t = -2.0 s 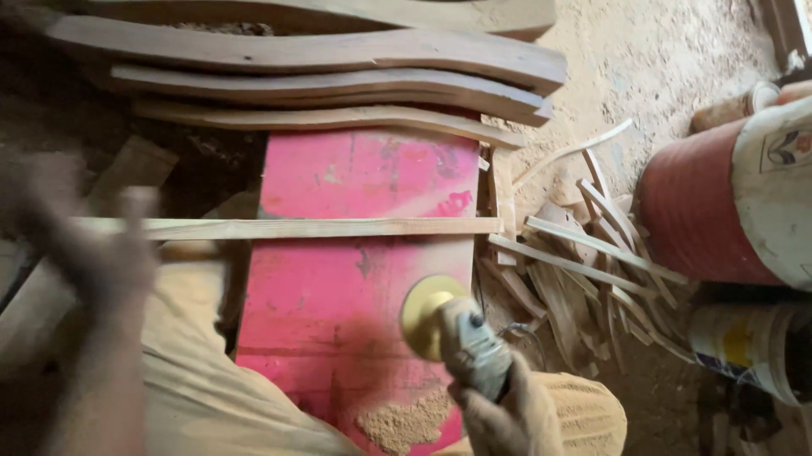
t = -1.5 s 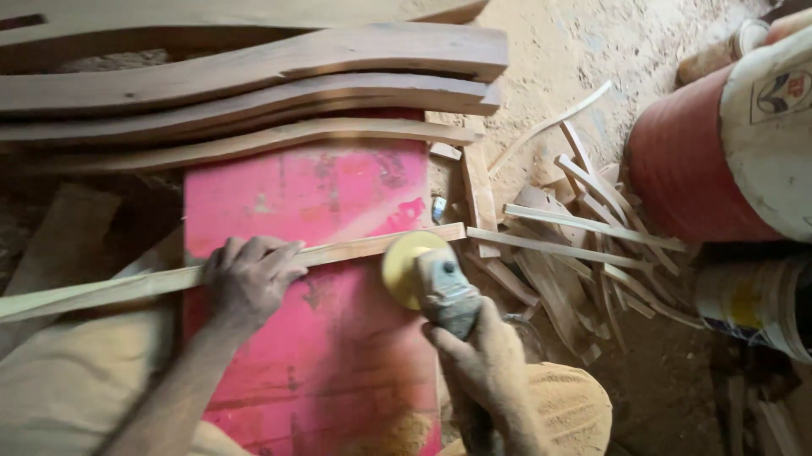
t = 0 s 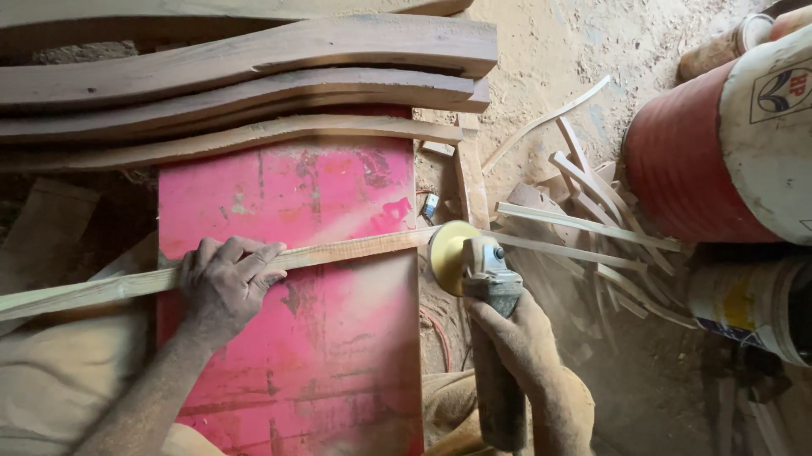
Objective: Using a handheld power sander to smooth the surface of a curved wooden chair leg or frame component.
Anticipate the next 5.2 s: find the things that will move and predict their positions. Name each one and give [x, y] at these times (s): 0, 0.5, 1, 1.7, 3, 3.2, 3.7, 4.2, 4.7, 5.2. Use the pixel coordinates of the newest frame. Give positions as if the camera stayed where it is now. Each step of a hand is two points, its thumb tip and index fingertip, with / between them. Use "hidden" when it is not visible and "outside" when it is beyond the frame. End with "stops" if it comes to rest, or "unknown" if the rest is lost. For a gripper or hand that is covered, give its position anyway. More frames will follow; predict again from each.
angle grinder with yellow sanding disc: [491, 301] [488, 306] [489, 310] [432, 313] [407, 306] [465, 291] [434, 308] [488, 305] [344, 333] [422, 307]
thin curved wooden slat: [222, 272] [221, 271] [212, 271] [204, 274] [207, 272] [209, 272] [211, 272] [199, 279] [193, 285] [187, 289]
left hand: [283, 279]/[281, 248] [280, 277]/[279, 245] [147, 312]/[164, 260] [123, 310]/[158, 267] [119, 314]/[159, 267] [125, 319]/[158, 269] [124, 315]/[156, 267] [126, 328]/[144, 272] [117, 335]/[142, 280] [116, 325]/[143, 278]
right hand: [470, 306]/[487, 295] [471, 313]/[487, 301] [470, 314]/[486, 303] [411, 333]/[450, 315] [394, 327]/[434, 303] [452, 307]/[470, 288] [422, 328]/[455, 305] [470, 311]/[482, 305] [329, 363]/[378, 331] [392, 322]/[433, 303]

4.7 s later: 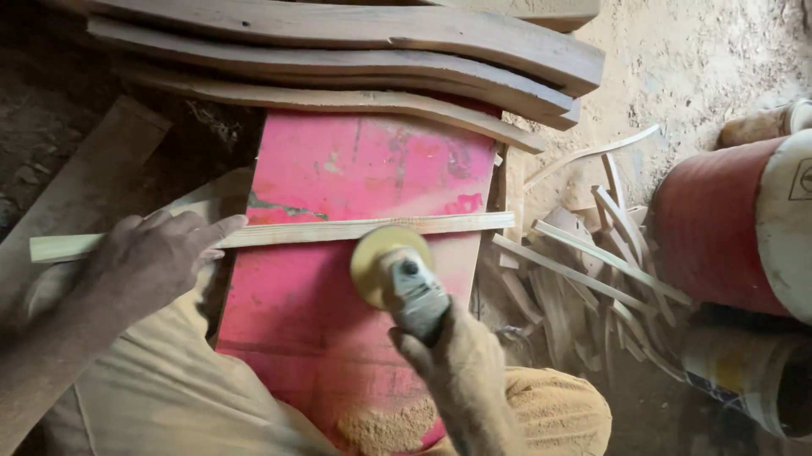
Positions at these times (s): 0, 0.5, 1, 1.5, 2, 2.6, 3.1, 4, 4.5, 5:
angle grinder with yellow sanding disc: [419, 308] [492, 300] [447, 293] [393, 293] [481, 294] [521, 299] [462, 297] [537, 293] [376, 280] [281, 256]
thin curved wooden slat: [279, 233] [275, 235] [269, 234] [266, 234] [270, 235] [271, 236] [275, 236] [284, 225] [296, 215] [271, 210]
left hand: [205, 262]/[238, 216] [207, 252]/[241, 215] [206, 258]/[239, 216] [204, 255]/[240, 215] [208, 257]/[241, 216] [202, 260]/[243, 214] [210, 267]/[244, 216] [187, 240]/[182, 195] [90, 213]/[139, 183] [0, 252]/[139, 178]
right hand: [403, 331]/[447, 314] [465, 307]/[499, 300] [422, 313]/[464, 299] [376, 320]/[423, 298] [458, 303]/[483, 293] [503, 302]/[511, 290] [442, 318]/[474, 300] [527, 293]/[528, 282] [354, 309]/[394, 275] [251, 293]/[303, 239]

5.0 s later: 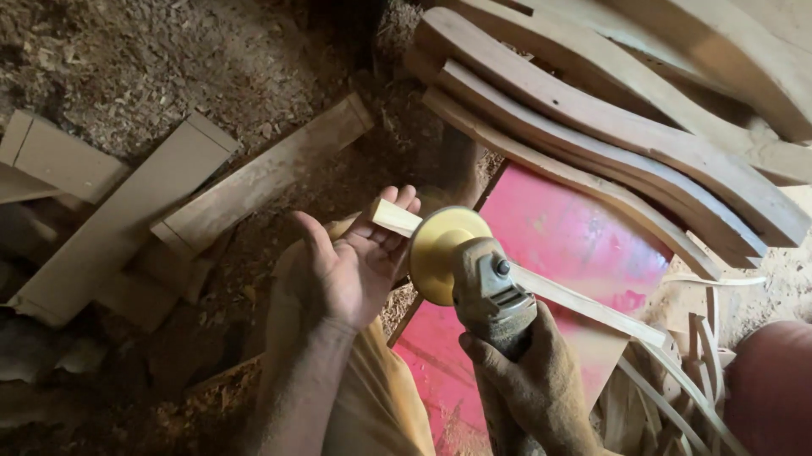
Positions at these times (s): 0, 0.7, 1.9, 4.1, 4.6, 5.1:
angle grinder with yellow sanding disc: [492, 312] [478, 305] [540, 343] [686, 444] outside [687, 441]
thin curved wooden slat: [514, 274] [511, 279] [503, 283] hidden hidden [449, 260]
left hand: [292, 218]/[395, 190] [295, 225]/[396, 200] [389, 229]/[377, 204] unknown
right hand: [463, 337]/[508, 300] [448, 334]/[492, 291] [510, 363]/[553, 352] [670, 441]/[686, 447] [689, 450]/[685, 451] [674, 441]/[684, 445]

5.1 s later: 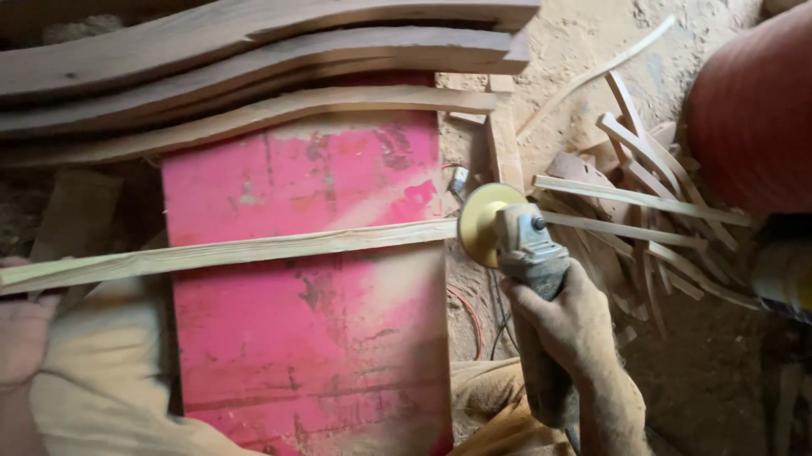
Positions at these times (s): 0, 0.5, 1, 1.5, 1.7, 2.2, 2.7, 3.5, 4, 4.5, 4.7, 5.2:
angle grinder with yellow sanding disc: [533, 272] [408, 274] [358, 406] [441, 361] [374, 398] [322, 412] [356, 421] [304, 310] [203, 303] [249, 313] [299, 311] [406, 308]
thin curved wooden slat: [247, 250] [224, 253] [218, 245] [128, 263] [74, 280] [128, 289] [333, 236] [364, 244] [344, 249] [336, 247] [346, 244] [357, 242]
left hand: [6, 283]/[7, 278] outside outside outside outside outside [117, 227]/[117, 214] [185, 248]/[196, 232] [187, 247]/[197, 230] [178, 252]/[187, 234] [180, 258]/[185, 235] [178, 252]/[185, 236]
right hand: [509, 286]/[541, 273] [379, 316]/[440, 283] outside/[380, 390] [439, 449]/[443, 401] [354, 453]/[361, 386] [298, 454]/[309, 380] outside/[376, 402] [272, 354]/[331, 302] [171, 352]/[235, 281] [218, 357]/[278, 293] [269, 355]/[330, 305] [376, 345]/[435, 315]

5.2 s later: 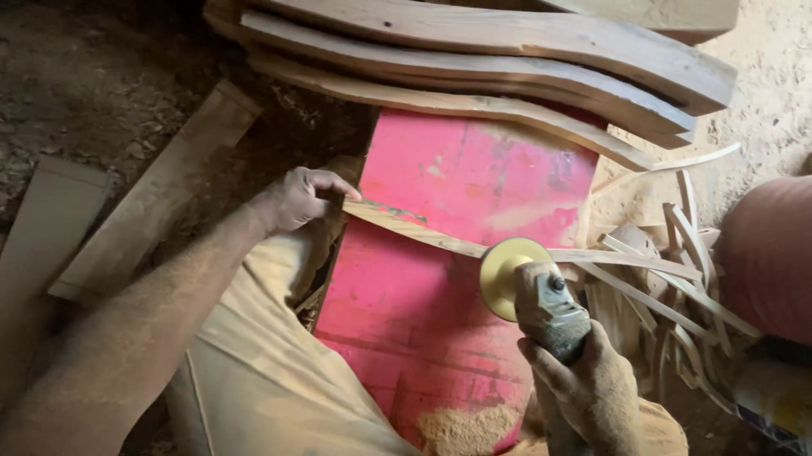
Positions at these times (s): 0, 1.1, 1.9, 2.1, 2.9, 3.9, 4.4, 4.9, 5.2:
angle grinder with yellow sanding disc: [553, 322] [421, 256] [577, 324] [623, 330] [531, 308] [593, 325] [647, 340] [691, 355] [694, 360]
thin curved wooden slat: [507, 253] [508, 249] [502, 257] [503, 256] [442, 235] [428, 237] [420, 237] [405, 233] [398, 220]
left hand: [346, 209]/[355, 198] [348, 213]/[361, 197] [337, 213]/[347, 203] [331, 211]/[343, 201] [326, 180]/[309, 170] [320, 185]/[303, 178] [313, 185]/[301, 179] [303, 180]/[295, 177] [297, 175]/[283, 158]
right hand: [526, 345]/[570, 335] [387, 286]/[437, 242] [554, 339]/[586, 335] [599, 340]/[620, 336] [503, 331]/[550, 319] [568, 336]/[607, 340] [625, 344]/[653, 352] [670, 348]/[690, 360] [673, 359]/[692, 371]

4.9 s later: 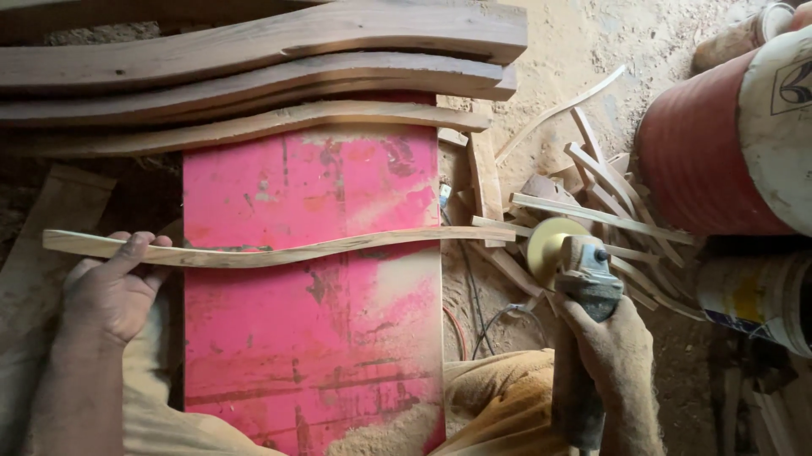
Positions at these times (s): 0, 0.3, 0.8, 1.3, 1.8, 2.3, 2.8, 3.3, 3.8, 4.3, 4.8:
angle grinder with yellow sanding disc: [586, 300] [590, 304] [561, 311] [541, 295] [444, 292] [317, 290] [497, 296] [413, 273] [234, 277] [425, 287] [338, 294]
thin curved wooden slat: [285, 256] [264, 248] [270, 235] [256, 238] [255, 236] [248, 233] [258, 229] [282, 220] [287, 220] [288, 215] [281, 226]
left hand: [139, 240]/[131, 239] [118, 240]/[93, 227] [4, 240]/[61, 262] [24, 230]/[61, 260] [31, 228]/[63, 257] [31, 230]/[65, 259] [61, 231]/[92, 249] [105, 244]/[100, 243] [108, 243]/[106, 239] [47, 271]/[82, 239] [60, 255]/[98, 243]
right hand: [560, 300]/[592, 304] [565, 311]/[595, 314] [542, 320]/[566, 315] [519, 306]/[556, 299] [422, 320]/[472, 295] [297, 332]/[351, 297] [471, 311]/[515, 310] [387, 304]/[442, 287] [215, 324]/[265, 278] [398, 314]/[434, 282] [324, 339]/[335, 278]

